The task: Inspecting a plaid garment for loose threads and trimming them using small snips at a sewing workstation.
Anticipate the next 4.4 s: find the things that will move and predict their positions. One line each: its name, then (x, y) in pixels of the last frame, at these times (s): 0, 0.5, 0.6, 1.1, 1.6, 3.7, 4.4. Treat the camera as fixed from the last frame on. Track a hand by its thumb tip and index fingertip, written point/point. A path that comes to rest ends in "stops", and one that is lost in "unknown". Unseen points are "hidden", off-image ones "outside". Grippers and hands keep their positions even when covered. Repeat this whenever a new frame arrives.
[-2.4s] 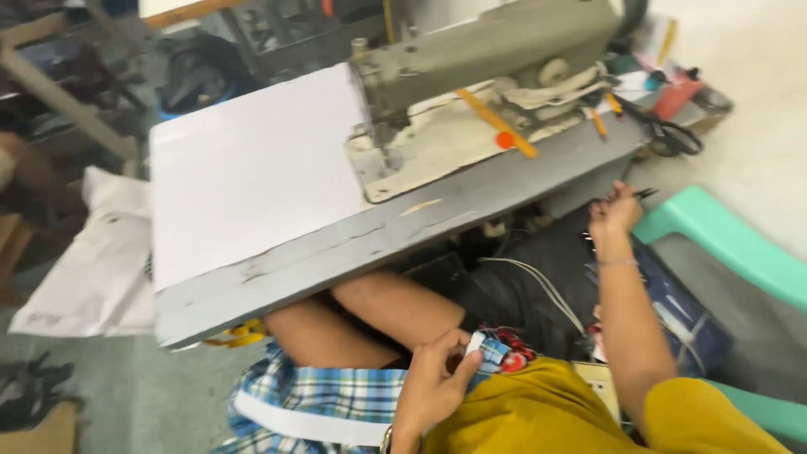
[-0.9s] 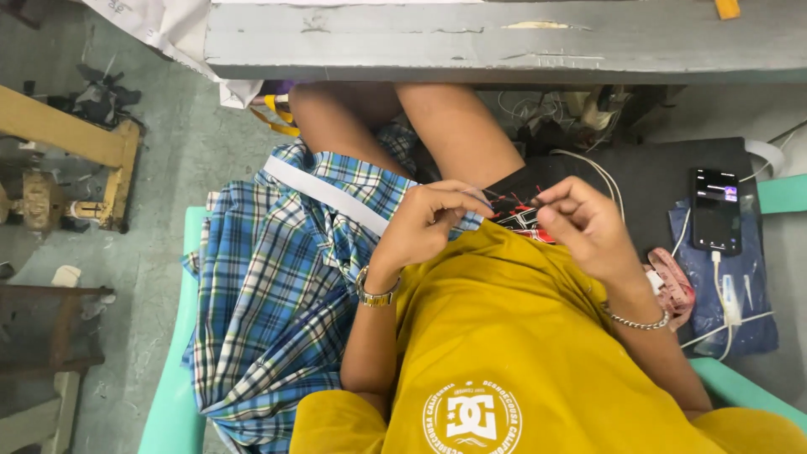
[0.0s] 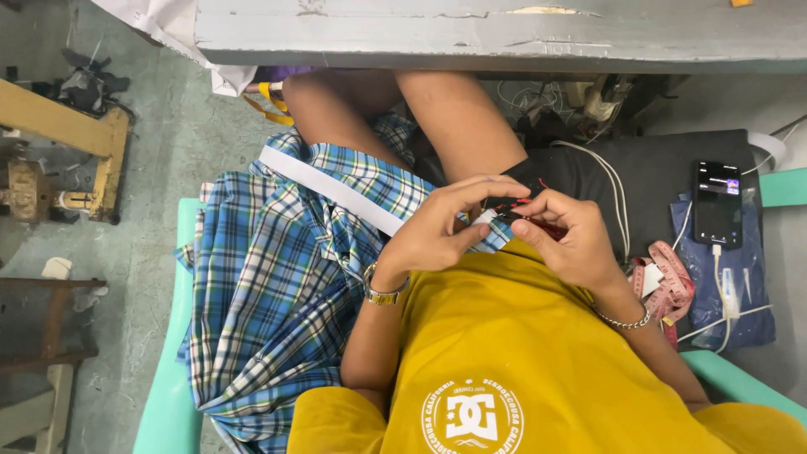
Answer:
blue plaid fabric strip with white band: (351, 187) (353, 186) (352, 187) (353, 187) (356, 188) (346, 171) (331, 178)
small red thread snips: (532, 221) (534, 218) (532, 218) (529, 221) (553, 223) (653, 4) (653, 4)
left hand: (491, 221)/(528, 188) (497, 216)/(535, 168) (497, 217)/(536, 169) (499, 222)/(538, 170) (499, 241)/(534, 215) (490, 177)/(484, 154) (474, 176)/(466, 173)
right hand: (515, 223)/(519, 214) (517, 218)/(525, 208) (517, 218)/(525, 208) (512, 221)/(520, 213) (526, 229)/(525, 196) unknown

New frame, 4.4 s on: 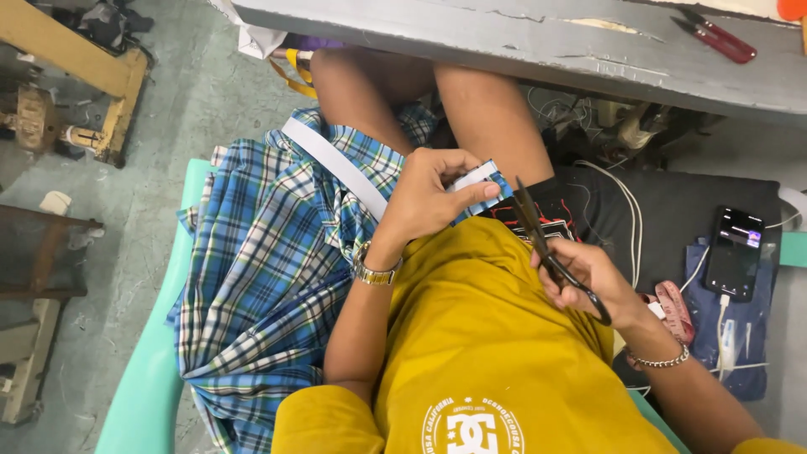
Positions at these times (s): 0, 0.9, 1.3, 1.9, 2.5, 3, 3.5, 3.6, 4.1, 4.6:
blue plaid fabric strip with white band: (351, 164) (355, 163) (358, 161) (386, 153) (395, 149) (395, 147) (408, 144) (429, 165) (444, 182) (405, 164)
large black scissors: (552, 256) (538, 256) (540, 250) (573, 217) (584, 209) (598, 201) (599, 204) (580, 198) (518, 178) (631, 117)
left hand: (500, 187)/(491, 182) (501, 200)/(496, 191) (511, 192)/(504, 185) (568, 173)/(559, 166) (588, 168)/(578, 160) (580, 162)/(571, 155) (692, 125)/(643, 126) outside (142, 100)/(118, 85) (92, 40)/(63, 65)
right hand: (560, 298)/(530, 261) (533, 289)/(521, 260) (529, 279)/(527, 259) (558, 247)/(554, 233) (569, 224)/(564, 226) (591, 220)/(572, 214) (574, 212)/(568, 188) (562, 197)/(550, 156) (489, 243)/(499, 185) (552, 191)/(579, 152)

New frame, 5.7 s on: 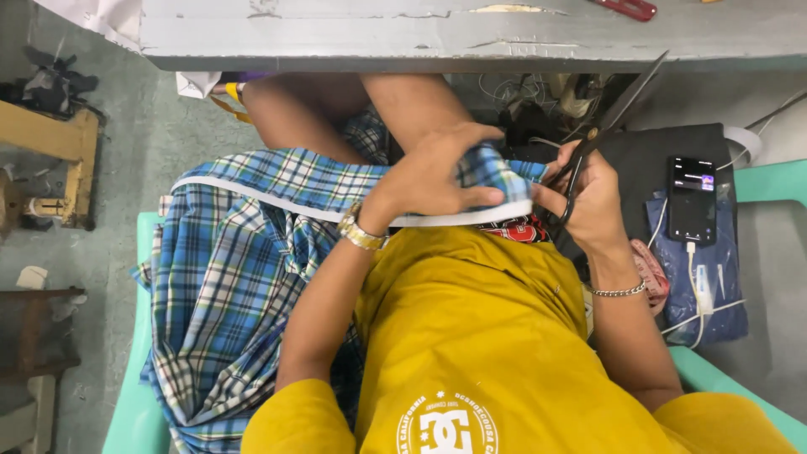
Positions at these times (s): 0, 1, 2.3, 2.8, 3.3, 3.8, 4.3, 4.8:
large black scissors: (593, 139) (541, 182) (519, 203) (524, 185) (527, 181) (531, 176) stops
left hand: (504, 201)/(501, 139) (482, 149)/(478, 153) (485, 145)/(480, 151) (502, 126)/(494, 137) (508, 136)/(482, 153) (519, 142)/(490, 156) (522, 141)/(505, 158) (516, 129)/(490, 150)
right hand: (527, 190)/(559, 164) (541, 218)/(530, 195) (512, 231)/(506, 213) (515, 223)/(513, 212) (519, 221)/(515, 207) (525, 213)/(515, 202) stops

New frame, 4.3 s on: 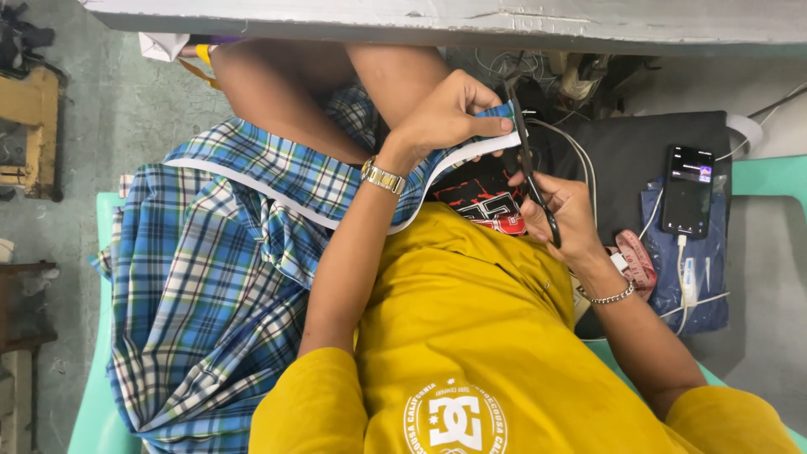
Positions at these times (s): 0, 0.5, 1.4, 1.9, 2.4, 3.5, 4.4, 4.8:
blue plaid fabric strip with white band: (318, 182) (319, 182) (318, 180) (318, 179) (320, 181) (293, 192) (326, 152) (323, 171)
large black scissors: (528, 168) (525, 167) (521, 167) (518, 167) (547, 156) outside outside outside
left hand: (519, 127)/(500, 145) (513, 113)/(484, 135) (511, 108)/(485, 132) (506, 112)/(477, 134) (512, 112)/(474, 129) (487, 153)/(464, 145) (552, 172)/(518, 163) (538, 184)/(548, 126)
right hand: (520, 203)/(509, 188) (518, 204)/(511, 192) (512, 204)/(509, 195) (512, 206)/(506, 195) (524, 187)/(523, 177) outside (512, 241)/(506, 171) (528, 289)/(535, 174)

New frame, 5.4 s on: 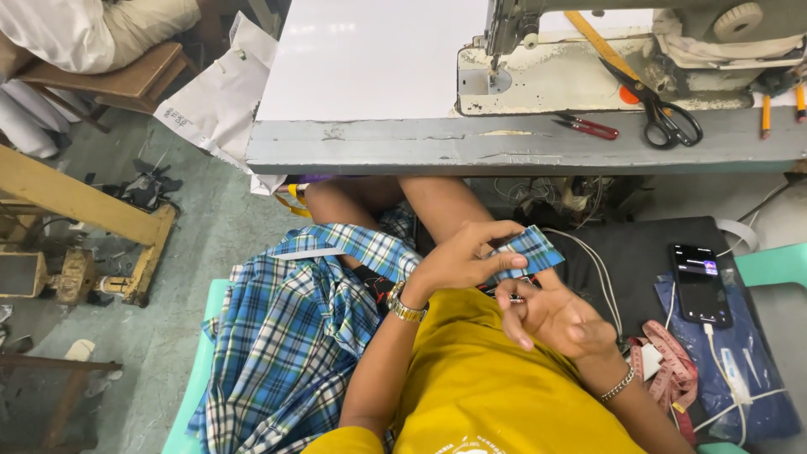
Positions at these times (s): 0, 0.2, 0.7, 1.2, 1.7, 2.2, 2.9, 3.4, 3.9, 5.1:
blue plaid fabric strip with white band: (385, 251) (383, 252) (391, 232) (410, 244) (409, 267) (412, 265) (410, 273) (415, 268) (421, 271) (433, 276)
left hand: (523, 259)/(536, 236) (515, 248)/(519, 243) (491, 232)/(507, 249) (549, 310)/(548, 274) (556, 313)/(541, 283) (552, 266)/(534, 278) (555, 301)/(527, 288) (561, 315)/(525, 297) (552, 259)/(538, 278) (546, 251)/(552, 241)
right hand: (576, 343)/(519, 245) (606, 320)/(537, 237) (496, 285)/(505, 282) (565, 249)/(553, 256) (593, 222)/(582, 231) (573, 246)/(573, 258) (591, 232)/(600, 241) (573, 246)/(592, 250) (569, 240)/(575, 250) (550, 246)/(562, 257)

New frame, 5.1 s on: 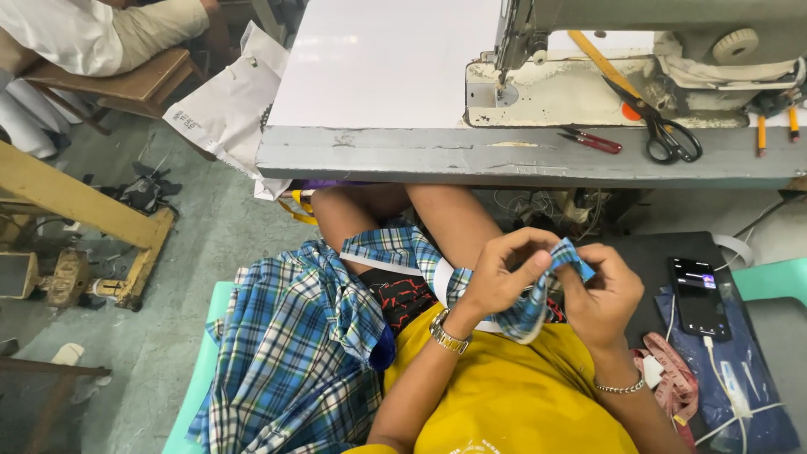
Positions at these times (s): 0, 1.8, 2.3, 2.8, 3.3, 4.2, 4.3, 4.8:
blue plaid fabric strip with white band: (444, 277) (553, 241) (520, 299) (475, 279) (457, 303) (458, 254) (459, 259) (466, 266)
left hand: (559, 254)/(564, 245) (382, 222)/(376, 238) (335, 221)/(347, 221) (331, 182)/(343, 199) (437, 224)/(438, 215) (476, 246)/(474, 227) (479, 255)/(484, 234) (484, 260)/(486, 251)

